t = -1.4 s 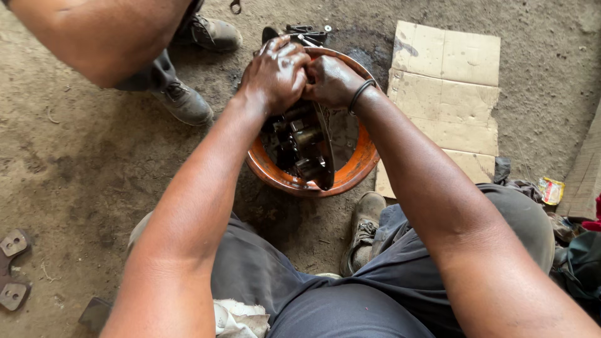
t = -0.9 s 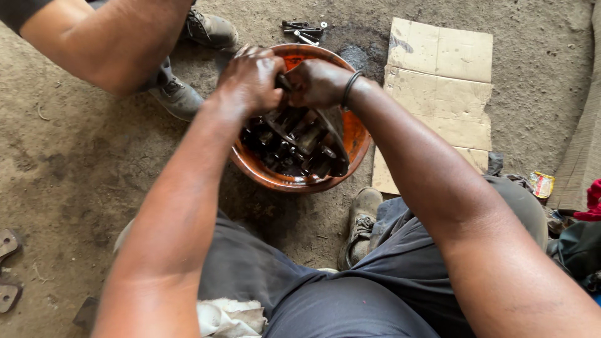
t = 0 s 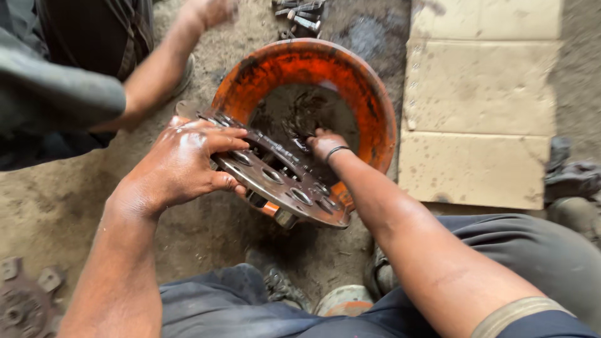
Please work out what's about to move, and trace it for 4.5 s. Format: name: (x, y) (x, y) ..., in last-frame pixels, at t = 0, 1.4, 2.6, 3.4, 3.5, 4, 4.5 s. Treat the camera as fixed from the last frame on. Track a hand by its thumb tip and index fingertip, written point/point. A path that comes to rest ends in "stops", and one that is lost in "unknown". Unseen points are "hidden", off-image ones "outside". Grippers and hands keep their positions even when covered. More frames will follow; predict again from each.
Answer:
round metal clutch plate with cylindrical spring cups: (268, 177) (261, 166) (244, 130) (246, 122) (244, 118) (230, 133) (234, 134)
orange plastic basin: (302, 130) (302, 130) (302, 130) (302, 130) (277, 159) (274, 157) (281, 160)
left hand: (238, 192)/(242, 146) (288, 115)/(278, 97) (228, 123)/(193, 132) (207, 108)/(197, 107) (206, 109)/(198, 111) (198, 119)/(194, 130) (206, 119)/(198, 137)
right hand: (316, 156)/(311, 146) (304, 193)/(302, 187) (295, 79)/(288, 81) (280, 250)/(290, 235) (284, 224)/(288, 222) (301, 219)/(303, 217) (309, 222)/(308, 215)

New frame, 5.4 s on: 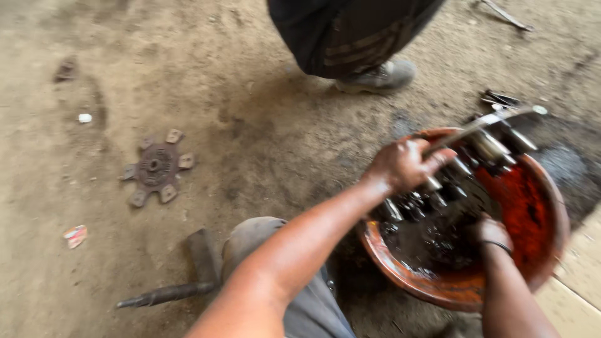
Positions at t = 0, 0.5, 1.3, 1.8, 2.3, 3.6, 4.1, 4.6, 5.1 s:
round metal clutch plate with cylindrical spring cups: (455, 161) (441, 160) (422, 172) (432, 173) (442, 168) (438, 173) (442, 170) (427, 168) (427, 170)
dark oil-soaked rag: (455, 239) (438, 231) (477, 139) (499, 150) (483, 184) (485, 150) (480, 193) (452, 183) (439, 190)
left hand: (459, 150)/(443, 145) (434, 141)/(411, 143) (416, 130)/(442, 142) (429, 146)/(442, 143) (425, 141)/(427, 153) (434, 144)/(436, 149) (431, 145)/(435, 149) (426, 140)/(436, 144) (434, 154)/(432, 138)
right hand: (468, 221)/(467, 215) (433, 218)/(433, 213) (451, 135)/(482, 108) (470, 147)/(473, 133) (414, 176)/(424, 165) (451, 141)/(448, 148) (413, 182)/(414, 171) (440, 170)/(440, 160) (397, 176)/(412, 173)

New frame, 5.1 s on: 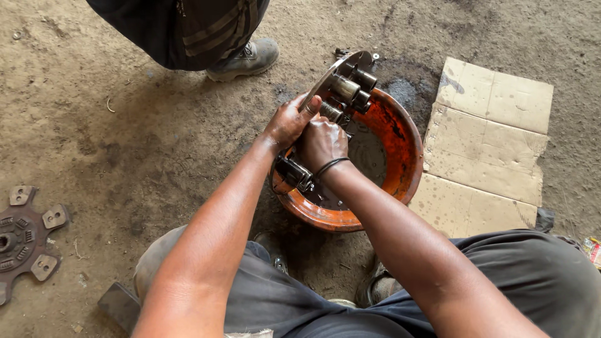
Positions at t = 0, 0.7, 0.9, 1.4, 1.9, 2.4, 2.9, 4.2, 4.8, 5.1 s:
dark oil-soaked rag: (321, 119) (313, 130) (315, 130) (311, 138) (325, 127) (314, 131) (304, 134) (348, 192) (352, 154) (342, 88)
left hand: (318, 102)/(316, 96) (320, 100)/(320, 94) (319, 98)/(319, 98) (316, 97)/(318, 101) (314, 89)/(317, 95) (316, 95)/(316, 86) (309, 95)/(311, 91) (308, 101)/(306, 102) (298, 91)/(314, 93) (299, 90)/(325, 97)
right hand: (303, 137)/(313, 130) (302, 140)/(310, 129) (298, 139)/(304, 129) (305, 151)/(319, 124) (324, 141)/(334, 116) (296, 132)/(312, 119) (302, 142)/(308, 117) (342, 200)/(341, 189) (353, 148)/(360, 146) (335, 89)/(348, 81)

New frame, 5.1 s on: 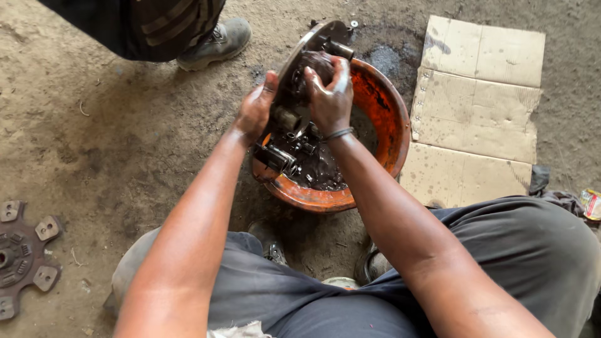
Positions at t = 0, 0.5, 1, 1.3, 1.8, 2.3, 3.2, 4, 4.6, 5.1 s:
round metal clutch plate with cylindrical spring cups: (299, 101) (300, 101) (307, 94) (308, 92) (319, 92) (315, 93) (307, 107) (310, 106) (308, 109) (304, 106)
dark oil-soaked rag: (317, 68) (291, 94) (341, 42) (325, 47) (354, 21) (349, 27) (336, 51) (343, 50) (342, 57) (338, 41)
left hand: (268, 75)/(300, 79) (273, 74)/(297, 72) (305, 85)/(302, 71) (301, 83)/(301, 74) (315, 95)/(304, 77) (312, 96)/(304, 79) (306, 84)/(306, 72) (319, 91)/(312, 72) (322, 95)/(314, 64) (327, 102)/(311, 62)
right hand: (309, 70)/(323, 59) (281, 115)/(280, 105) (355, 34)/(356, 25) (321, 66)/(322, 52) (362, 29)/(354, 17) (356, 38)/(351, 28) (342, 59)/(343, 37) (340, 43)/(331, 50) (336, 70)/(354, 35) (327, 65)/(338, 47)

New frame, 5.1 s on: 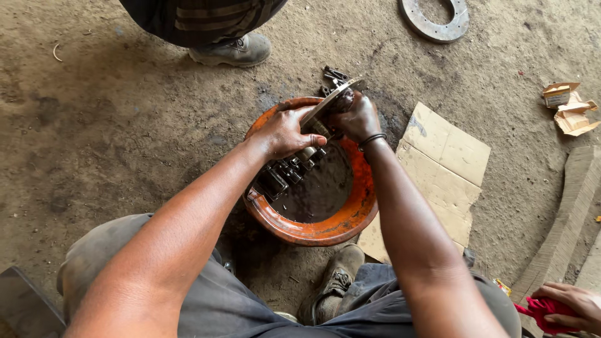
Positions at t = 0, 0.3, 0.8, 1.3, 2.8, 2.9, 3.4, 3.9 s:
round metal clutch plate with cylindrical spring cups: (302, 139) (304, 140) (308, 152) (300, 151) stops
dark oil-soaked rag: (342, 100) (349, 103) (345, 120) (345, 123) (341, 128) (346, 137) (340, 121) (340, 112)
left hand: (326, 143)/(320, 107) (326, 137)/(324, 108) (331, 132)/(329, 106) (319, 132)/(341, 119) (311, 128)/(333, 118) (311, 128)/(332, 116) (309, 127)/(327, 116) (310, 129)/(325, 116)
right hand: (328, 114)/(339, 105) (334, 111)/(333, 109) (337, 132)/(352, 115) (337, 125)/(333, 118) (347, 113)/(333, 117) (356, 124)/(342, 124) (332, 133)/(347, 114) (343, 109)/(336, 111)

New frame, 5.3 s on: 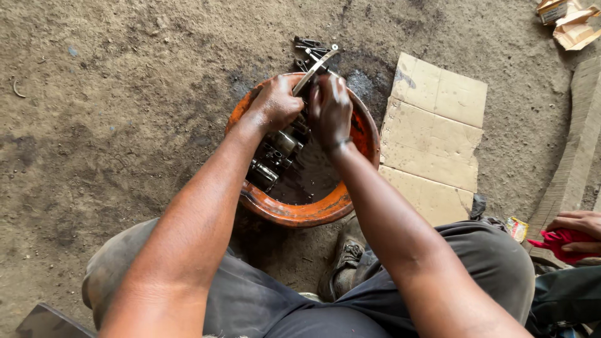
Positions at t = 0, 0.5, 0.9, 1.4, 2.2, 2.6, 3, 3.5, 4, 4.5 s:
dark oil-soaked rag: hidden hidden hidden (330, 180) (301, 139) (290, 93) hidden hidden hidden hidden
left hand: (297, 104)/(313, 81) (293, 104)/(310, 80) (285, 104)/(301, 83) (289, 64)/(299, 86) (290, 70)/(288, 93) (279, 70)/(286, 100) (279, 75)/(276, 107) (285, 78)/(291, 85) (293, 86)/(296, 87) (291, 86)/(296, 82)
right hand: (320, 89)/(321, 84) (321, 89)/(323, 81) (316, 99)/(315, 81) (318, 190)/(321, 177) (312, 137)/(311, 136) (280, 100)/(288, 85) (302, 131)/(302, 129) (316, 151)/(320, 152) (358, 97)/(334, 106) (369, 104)/(350, 105)

